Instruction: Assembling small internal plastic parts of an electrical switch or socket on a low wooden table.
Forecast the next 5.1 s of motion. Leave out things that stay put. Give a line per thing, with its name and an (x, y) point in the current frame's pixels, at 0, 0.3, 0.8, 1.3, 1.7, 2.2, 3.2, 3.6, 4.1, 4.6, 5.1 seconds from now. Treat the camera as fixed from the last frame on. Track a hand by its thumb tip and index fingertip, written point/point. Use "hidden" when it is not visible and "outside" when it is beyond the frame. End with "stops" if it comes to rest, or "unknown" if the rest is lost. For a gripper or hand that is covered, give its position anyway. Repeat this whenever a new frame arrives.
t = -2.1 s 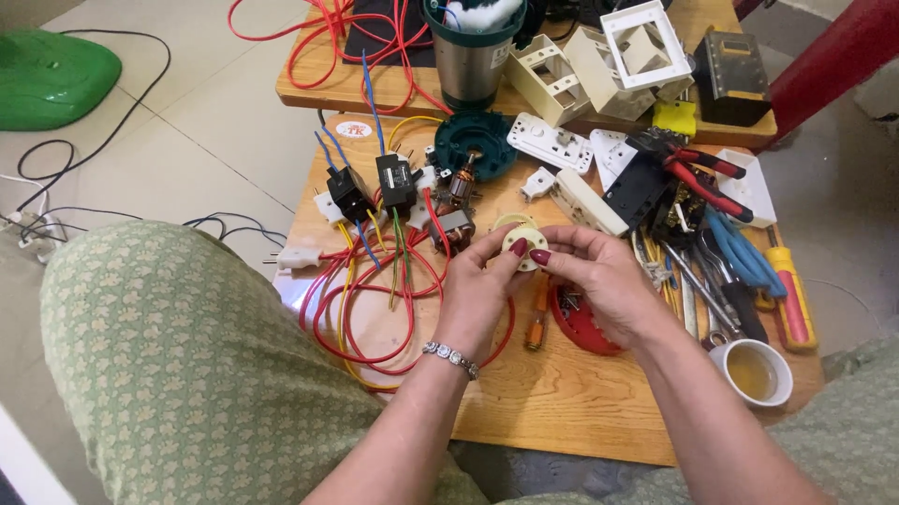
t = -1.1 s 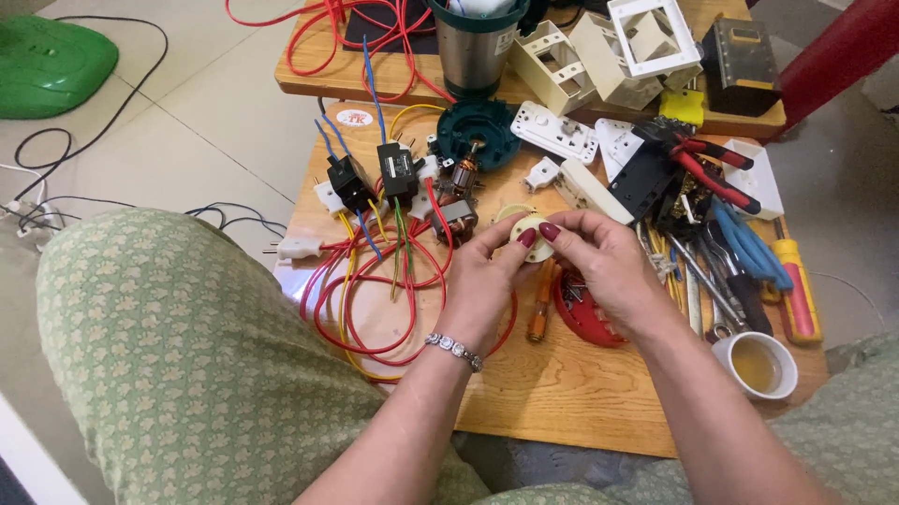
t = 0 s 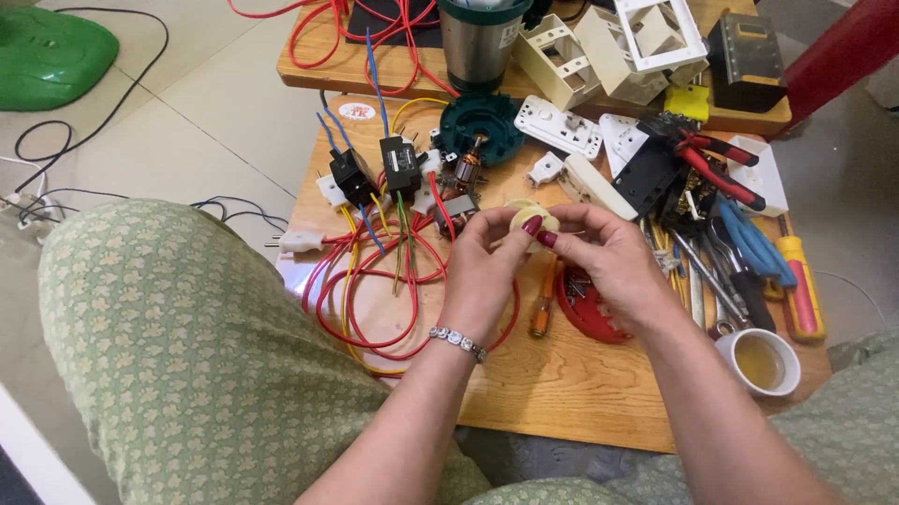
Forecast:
round cream plastic switch assembly: (534, 226) (540, 224) (537, 219) (535, 226) (537, 227) (531, 224) (537, 217) (550, 213) (556, 220) (552, 219) (538, 219)
left hand: (535, 223)/(521, 213) (539, 239)/(533, 196) (535, 223)/(522, 197) (536, 229)/(518, 205) (534, 219)/(523, 205) (523, 216)/(519, 210) (535, 221)/(521, 201) (550, 226)/(532, 196) (554, 232)/(544, 199) (551, 229)/(541, 196) (542, 221)/(526, 199)
right hand: (540, 241)/(547, 211) (552, 248)/(557, 212) (548, 225)/(548, 197) (551, 231)/(549, 209) (549, 230)/(549, 209) (543, 233)/(544, 210) (542, 217)/(541, 187) (558, 223)/(557, 185) (580, 205)/(565, 193) (576, 204)/(565, 195) (554, 214)/(553, 200)

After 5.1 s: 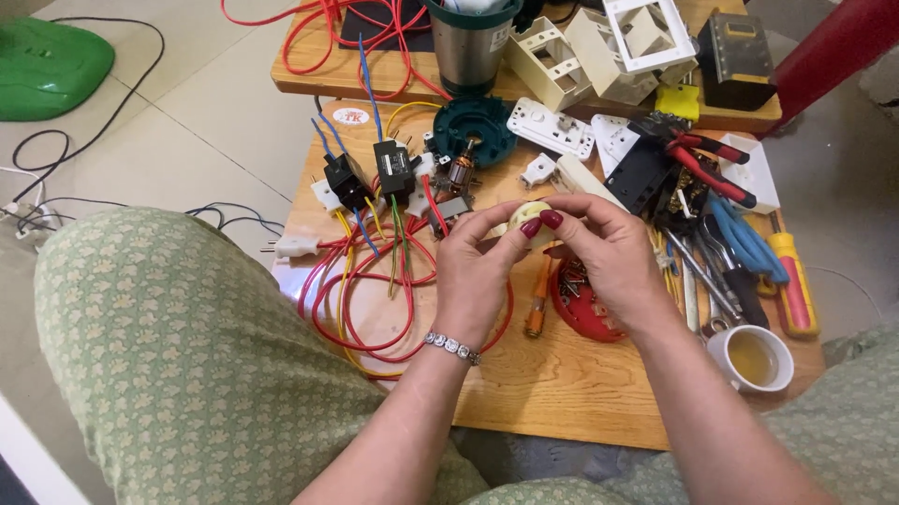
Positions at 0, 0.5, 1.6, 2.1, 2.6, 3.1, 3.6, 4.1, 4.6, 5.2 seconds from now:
round cream plastic switch assembly: (531, 222) (531, 229) (541, 248) (530, 240) (530, 244) (529, 239) (522, 242) (523, 242) (517, 232) (522, 227)
left hand: (535, 224)/(520, 202) (531, 225)/(516, 209) (537, 249)/(527, 227) (528, 241)/(514, 226) (527, 243)/(512, 228) (524, 238)/(512, 226) (515, 236)/(507, 227) (518, 236)/(507, 226) (507, 229)/(500, 227) (513, 224)/(506, 214)
right hand: (547, 216)/(546, 202) (539, 217)/(539, 209) (545, 225)/(550, 225) (540, 229)/(535, 223) (539, 233)/(535, 224) (537, 226)/(532, 219) (529, 245)/(532, 225) (529, 244)/(535, 221) (529, 233)/(533, 216) (531, 233)/(532, 205)

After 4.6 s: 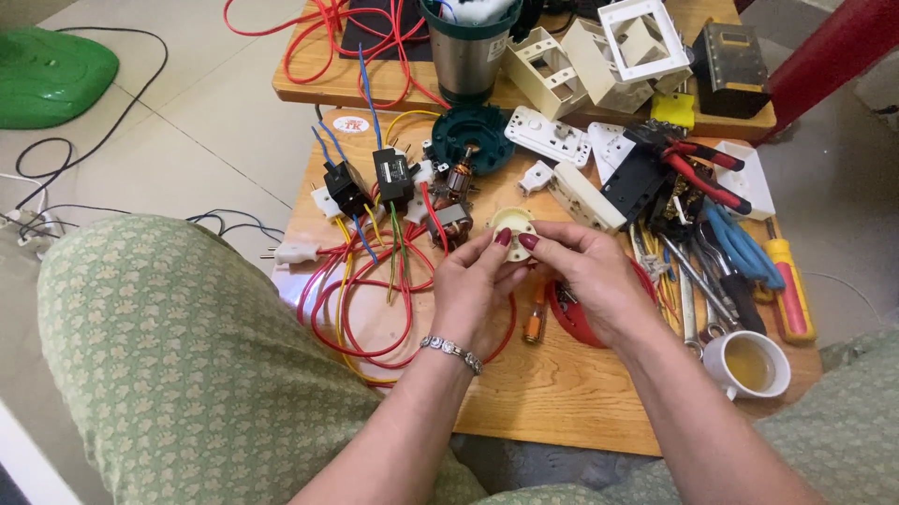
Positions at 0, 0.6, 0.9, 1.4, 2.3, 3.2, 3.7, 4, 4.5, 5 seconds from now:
round cream plastic switch assembly: (515, 240) (520, 235) (532, 225) (548, 224) (534, 229) (544, 230) (533, 223) (531, 235) (535, 242) (546, 246)
left hand: (506, 237)/(499, 234) (511, 232)/(504, 222) (526, 227)/(513, 207) (541, 241)/(526, 207) (533, 246)/(522, 214) (532, 247)/(533, 216) (531, 239)/(522, 206) (530, 237)/(515, 217) (530, 244)/(518, 223) (537, 248)/(531, 220)
right hand: (527, 241)/(531, 223) (529, 241)/(530, 213) (536, 227)/(537, 196) (557, 239)/(554, 198) (555, 228)/(549, 208) (565, 216)/(554, 202) (554, 225)/(549, 194) (547, 231)/(554, 211) (550, 236)/(552, 221) (563, 220)/(560, 213)

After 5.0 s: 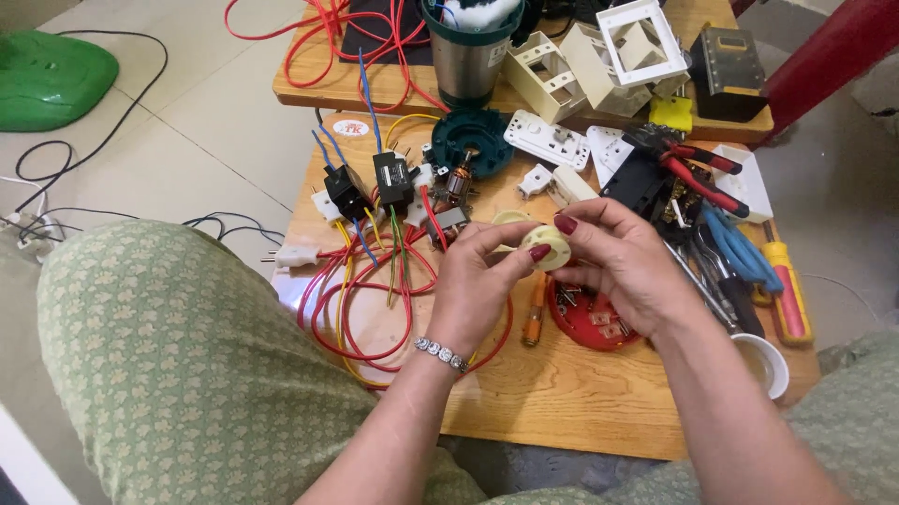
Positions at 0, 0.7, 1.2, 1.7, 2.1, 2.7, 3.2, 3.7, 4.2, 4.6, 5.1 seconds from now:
round cream plastic switch assembly: (545, 247) (544, 262) (535, 241) (535, 241) (540, 243) (535, 243) (528, 242) (526, 237) (527, 240) (525, 241) (540, 231)
left hand: (535, 248)/(529, 220) (535, 264)/(533, 236) (528, 235)/(520, 220) (524, 234)/(517, 223) (534, 229)/(525, 225) (531, 239)/(513, 228) (528, 253)/(515, 243) (525, 244)/(512, 235) (528, 246)/(513, 235) (522, 244)/(506, 232) (538, 239)/(526, 209)
right hand: (561, 220)/(559, 213) (562, 240)/(542, 248) (562, 214)/(540, 226) (550, 229)/(540, 213) (547, 234)/(544, 220) (548, 241)/(544, 232) (539, 238)/(547, 220) (533, 234)/(543, 207) (534, 236)/(542, 213) (535, 232)/(543, 211) (555, 217)/(547, 203)

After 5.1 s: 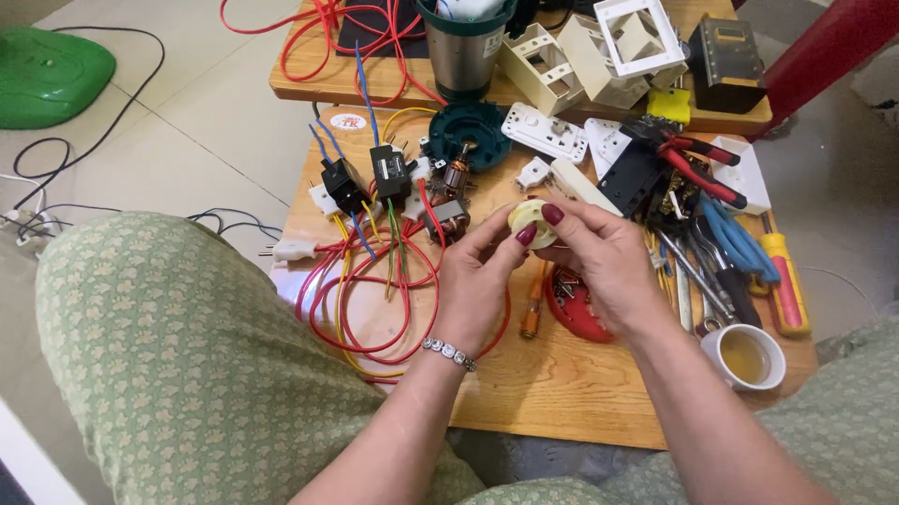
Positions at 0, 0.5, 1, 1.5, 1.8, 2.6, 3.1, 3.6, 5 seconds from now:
left hand: (532, 231)/(520, 201) (524, 238)/(511, 213) (518, 240)/(507, 209) (521, 235)/(505, 204) (521, 235)/(505, 203) (524, 240)/(502, 215) (524, 237)/(501, 218) (522, 239)/(503, 212) (525, 235)/(506, 201)
right hand: (549, 209)/(541, 195) (543, 218)/(538, 205) (544, 248)/(546, 203) (536, 244)/(541, 190) (535, 242)/(538, 193) (517, 228)/(532, 185) (521, 233)/(532, 189) (536, 237)/(541, 198) (532, 233)/(538, 192)

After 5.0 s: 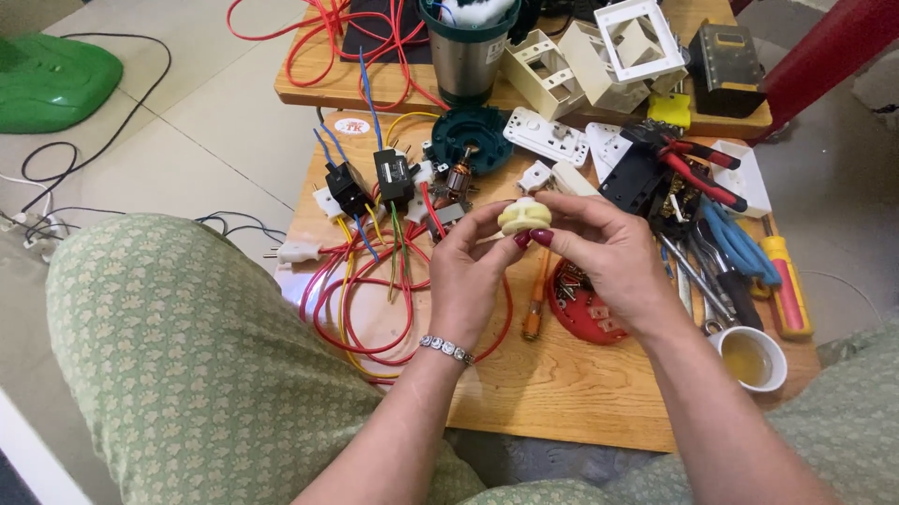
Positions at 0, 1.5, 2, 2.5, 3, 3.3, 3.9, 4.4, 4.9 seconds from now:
round cream plastic switch assembly: (524, 219) (546, 233) (548, 232) (548, 231) (551, 228) (549, 227) (544, 228) (540, 230) (532, 231)
left hand: (527, 238)/(509, 205) (539, 257)/(524, 232) (539, 254)/(529, 222) (534, 252)/(528, 222) (540, 245)/(529, 212) (539, 246)/(527, 218) (540, 247)/(524, 217) (543, 253)/(521, 222) (538, 237)/(527, 220)
right hand: (534, 235)/(540, 195) (551, 247)/(552, 211) (559, 247)/(558, 211) (560, 250)/(562, 211) (559, 247)/(561, 210) (559, 244)/(560, 205) (552, 244)/(557, 205) (549, 242)/(549, 206) (568, 206)/(548, 216)

